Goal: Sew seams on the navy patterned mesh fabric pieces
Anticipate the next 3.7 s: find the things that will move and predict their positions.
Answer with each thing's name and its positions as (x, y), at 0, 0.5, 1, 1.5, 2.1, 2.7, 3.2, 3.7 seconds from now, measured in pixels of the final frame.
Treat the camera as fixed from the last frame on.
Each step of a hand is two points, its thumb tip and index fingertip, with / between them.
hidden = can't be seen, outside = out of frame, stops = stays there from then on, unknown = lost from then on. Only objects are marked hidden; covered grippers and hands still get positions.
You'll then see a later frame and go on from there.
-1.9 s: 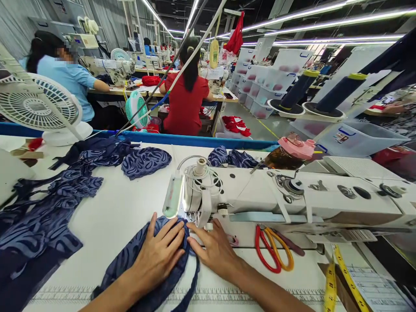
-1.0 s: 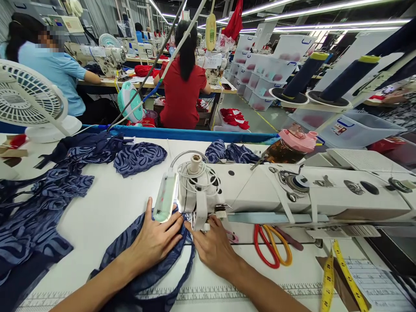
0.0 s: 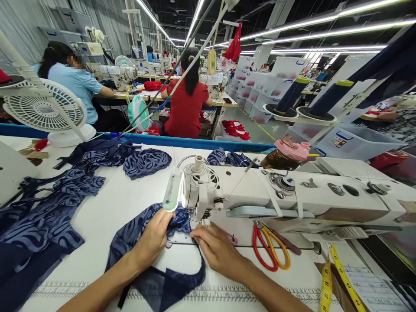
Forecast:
navy patterned mesh fabric piece: (136, 238) (139, 234) (142, 228) (139, 231) (142, 226) (143, 226) (144, 224) (146, 214)
left hand: (164, 223)/(175, 220) (180, 230)/(188, 229) (179, 223)/(188, 224) (180, 233)/(188, 229) (176, 227)/(186, 226) (180, 233)/(188, 234) (176, 241)/(188, 235) unknown
right hand: (201, 243)/(190, 242) (199, 244)/(188, 245) (205, 247)/(187, 236) (201, 247)/(188, 242) (203, 249)/(186, 237) (199, 252)/(186, 245) (197, 251)/(186, 248) (202, 248)/(184, 235)

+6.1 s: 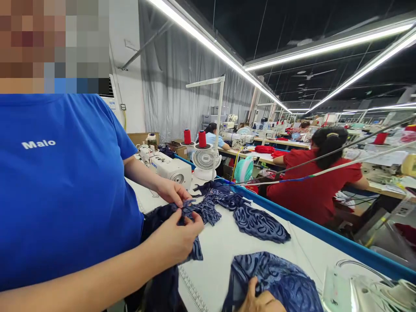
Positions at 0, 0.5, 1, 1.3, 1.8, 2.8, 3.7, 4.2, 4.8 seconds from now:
navy patterned mesh fabric piece: hidden (272, 286) (281, 289) (270, 284) (266, 278) (264, 283) (267, 278) (264, 276) (263, 273)

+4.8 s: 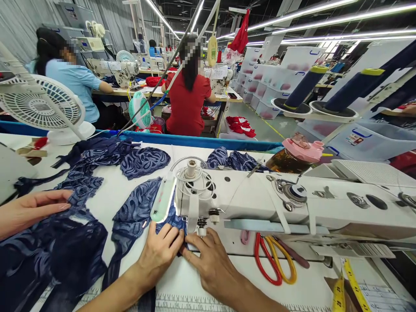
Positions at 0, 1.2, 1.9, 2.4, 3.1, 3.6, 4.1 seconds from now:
navy patterned mesh fabric piece: (138, 208) (137, 203) (137, 201) stops
left hand: (175, 234)/(183, 230) (174, 228)/(183, 224) (177, 227)/(182, 230) (176, 227)/(182, 229) (180, 231)/(186, 229) (176, 237)/(184, 232) (171, 226)/(181, 223)
right hand: (200, 260)/(179, 244) (198, 255)/(180, 237) (198, 252)/(184, 239) (202, 245)/(183, 230) (199, 249)/(185, 238) (201, 247)/(184, 230) (199, 235)/(188, 229)

